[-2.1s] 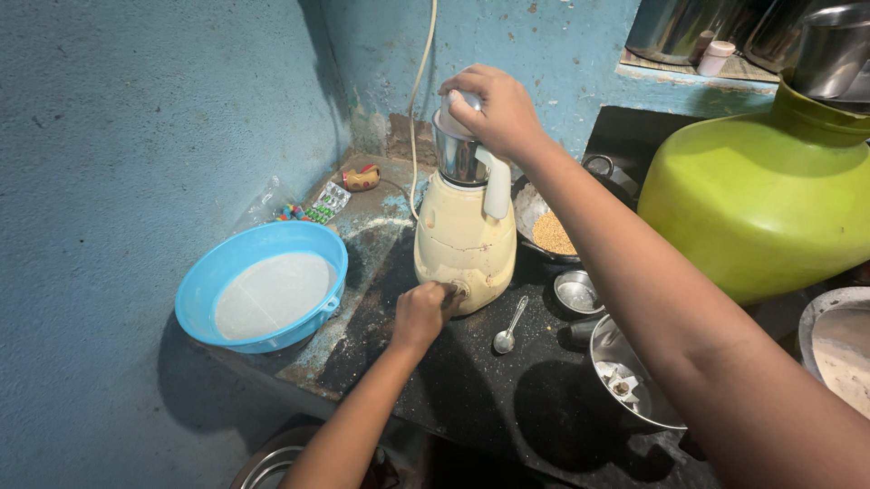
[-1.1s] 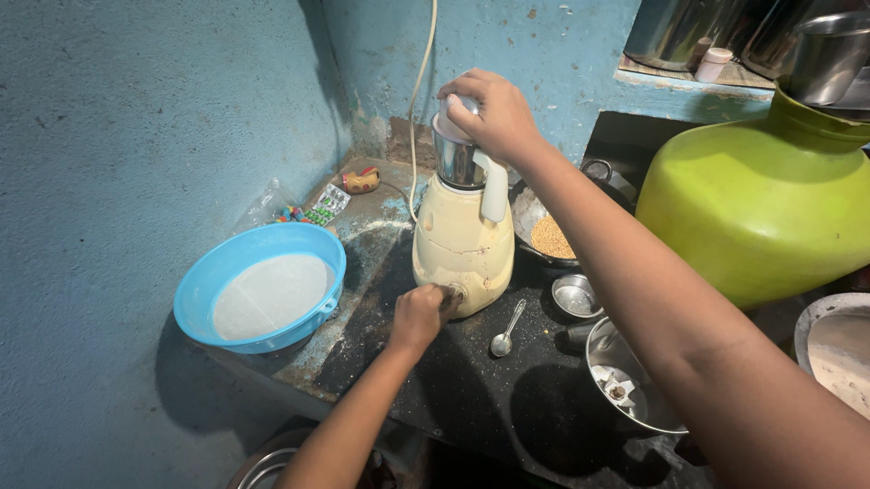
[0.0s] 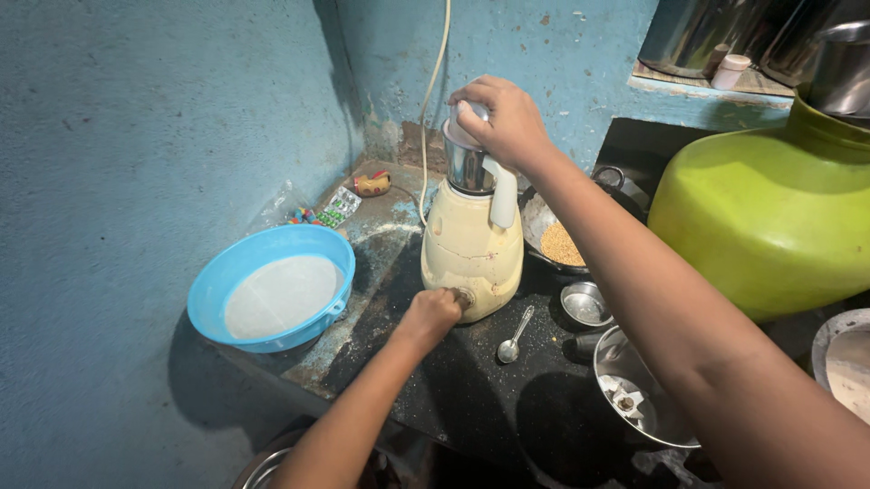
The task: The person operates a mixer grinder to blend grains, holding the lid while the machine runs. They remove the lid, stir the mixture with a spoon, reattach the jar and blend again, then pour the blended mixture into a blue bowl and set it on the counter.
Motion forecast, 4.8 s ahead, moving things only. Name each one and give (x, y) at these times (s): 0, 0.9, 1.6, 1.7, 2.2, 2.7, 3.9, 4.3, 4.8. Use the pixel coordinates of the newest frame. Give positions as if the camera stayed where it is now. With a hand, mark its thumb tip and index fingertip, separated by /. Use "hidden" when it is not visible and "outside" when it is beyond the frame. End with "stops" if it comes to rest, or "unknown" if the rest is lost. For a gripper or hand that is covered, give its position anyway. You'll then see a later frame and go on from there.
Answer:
left hand: (447, 306)/(452, 306) (461, 304)/(453, 303) (462, 305)/(456, 302) (462, 306)/(459, 302) (465, 306)/(461, 299) (463, 305)/(457, 304) (468, 308)/(459, 302) (470, 300)/(458, 301) (471, 299)/(453, 303)

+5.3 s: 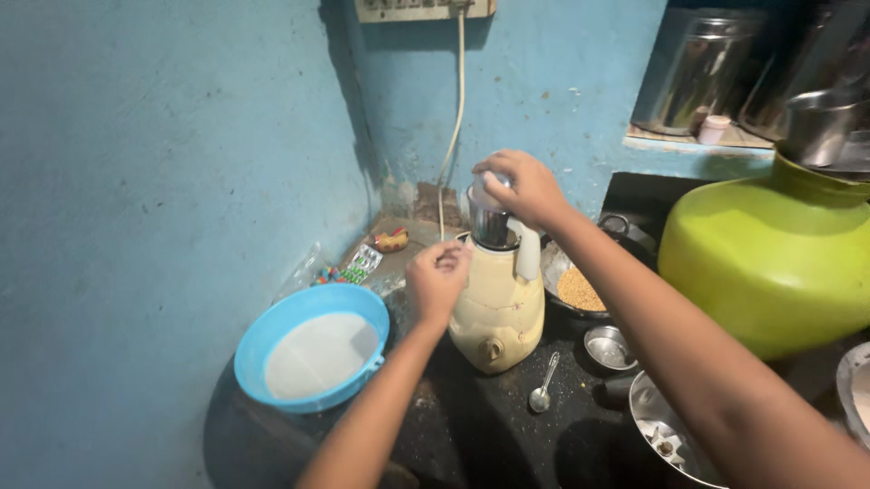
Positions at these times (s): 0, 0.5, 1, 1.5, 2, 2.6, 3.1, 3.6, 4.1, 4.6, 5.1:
small steel grinder jar with white handle: (495, 224) (495, 224) (492, 223) (497, 224) (489, 218) (501, 210) (557, 236) (547, 324) (537, 411) (549, 455) (539, 447)
clear plastic dome lid: (491, 189) (505, 192) (505, 192) (505, 192) (500, 186) (514, 174) (576, 197) (564, 290) (541, 393) (554, 437) (545, 433)
left hand: (469, 247)/(461, 247) (457, 200)/(458, 193) (508, 241)/(480, 193) (503, 241)/(473, 194) (507, 271)/(483, 230) (508, 280)/(482, 232) (517, 283)/(480, 214) (564, 346)/(540, 261) (552, 448)/(524, 356) (557, 483)/(524, 392) (555, 488)/(521, 383)
right hand: (486, 180)/(479, 170) (535, 142)/(510, 131) (551, 185)/(526, 194) (564, 191)/(543, 194) (525, 214)/(515, 250) (555, 192)/(547, 230) (625, 221)/(610, 258) (632, 325)/(608, 366) (600, 422)/(574, 453) (550, 479)/(585, 422) (530, 459)/(560, 390)

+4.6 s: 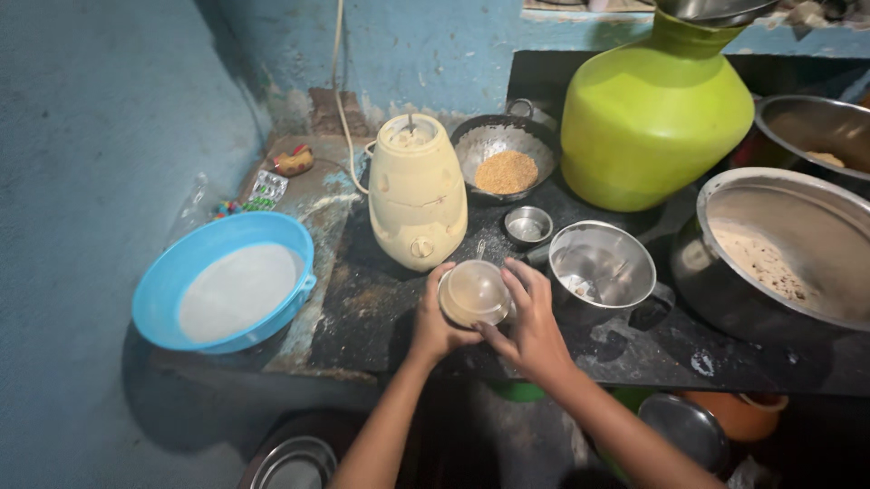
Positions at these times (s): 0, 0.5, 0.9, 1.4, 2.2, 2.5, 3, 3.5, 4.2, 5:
small steel grinder jar with white handle: (472, 307) (466, 306) (463, 304) (465, 300) (457, 313) (460, 312) (469, 313) (463, 295) (461, 276) (454, 273)
clear plastic dome lid: (474, 292) (462, 290) (454, 290) (493, 250) (497, 249) (484, 263) (481, 261) (493, 268) stops
left hand: (485, 331)/(450, 266) (484, 335)/(447, 259) (474, 340)/(456, 262) (474, 344)/(462, 269) (456, 345)/(451, 272) (460, 342)/(452, 270) (460, 345)/(461, 272) (469, 334)/(453, 258) (396, 279)/(392, 258) (210, 362)/(239, 334)
right hand: (474, 325)/(497, 271) (458, 316)/(477, 253) (462, 308)/(474, 263) (534, 238)/(504, 231) (528, 236)/(500, 235) (511, 249)/(490, 257) (506, 257)/(495, 269) (510, 284)/(489, 301) (508, 271)/(493, 285) (500, 264)/(485, 278)

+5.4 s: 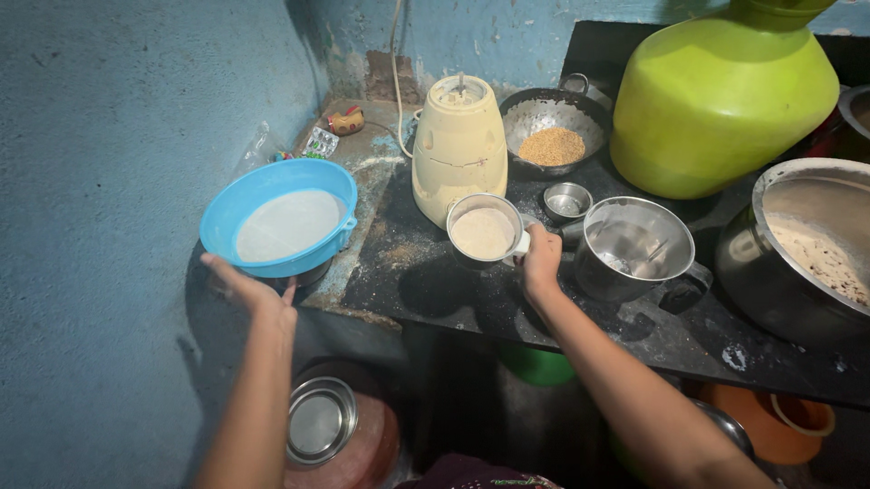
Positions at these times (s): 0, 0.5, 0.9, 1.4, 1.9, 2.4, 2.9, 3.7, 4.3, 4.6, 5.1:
small steel grinder jar with white handle: (485, 231) (480, 229) (464, 251) (461, 254) (461, 254) (461, 254) (459, 252) (463, 258) (463, 258) (463, 258) (453, 262)
clear plastic dome lid: (529, 224) (529, 224) (529, 224) (529, 224) (529, 224) (529, 224) (529, 224) (523, 191) (466, 226) (463, 238) (440, 233)
small steel spoon: hidden hidden hidden (482, 232) (453, 245) (460, 234) (462, 239) (498, 229) stops
left hand: (207, 259)/(220, 273) (232, 245)/(253, 248) (269, 291)/(298, 287) (425, 268)/(422, 257) (430, 271)/(437, 260) (425, 254)/(429, 239) (434, 227)/(437, 219) (430, 201)/(431, 189) (474, 256)/(452, 203) (471, 268)/(449, 228) (468, 293)/(435, 224)
right hand: (532, 224)/(516, 238) (526, 225)/(509, 236) (507, 241)/(497, 259) (487, 234)/(492, 227) (458, 246)/(459, 235) (459, 231)/(460, 223) (468, 241)/(468, 240) (522, 213)/(526, 189) (499, 217)/(492, 219) (501, 226)/(493, 222) (449, 235)/(447, 210)

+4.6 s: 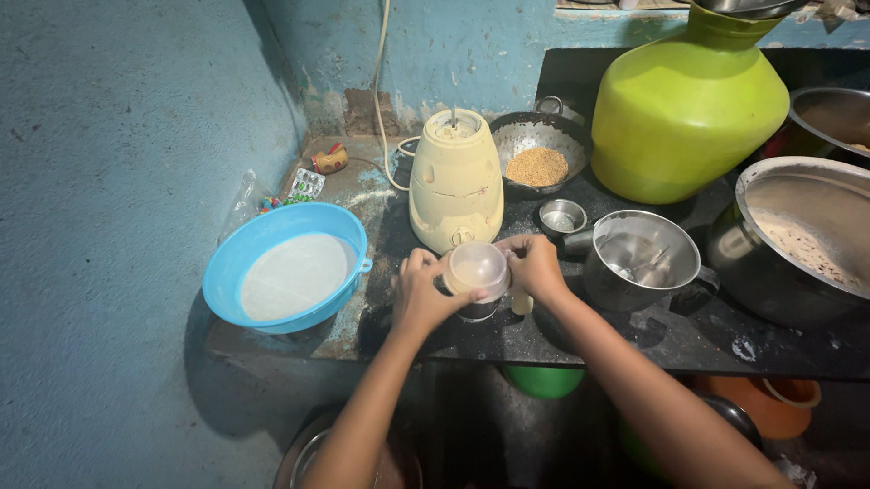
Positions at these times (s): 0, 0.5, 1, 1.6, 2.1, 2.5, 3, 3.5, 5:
small steel grinder jar with white handle: (477, 296) (462, 293) (463, 283) (469, 207) (462, 163) (472, 78) (449, 74) (434, 66) (453, 108)
clear plastic dome lid: (476, 270) (458, 271) (461, 259) (470, 163) (462, 102) (479, 5) (456, 6) outside (455, 47)
left hand: (485, 298)/(455, 260) (482, 323)/(439, 256) (493, 296)/(460, 252) (491, 226)/(461, 175) (411, 139)/(441, 136) (397, 61)/(434, 55) (378, 67)/(413, 59) (346, 80)/(390, 77) (471, 148)/(419, 92)
right hand: (505, 252)/(497, 248) (461, 269)/(455, 244) (509, 250)/(504, 251) (550, 176)/(520, 229) (547, 112)/(514, 165) (551, 39)/(520, 88) (513, 35)/(494, 79) (497, 25)/(480, 71) (508, 82)/(490, 120)

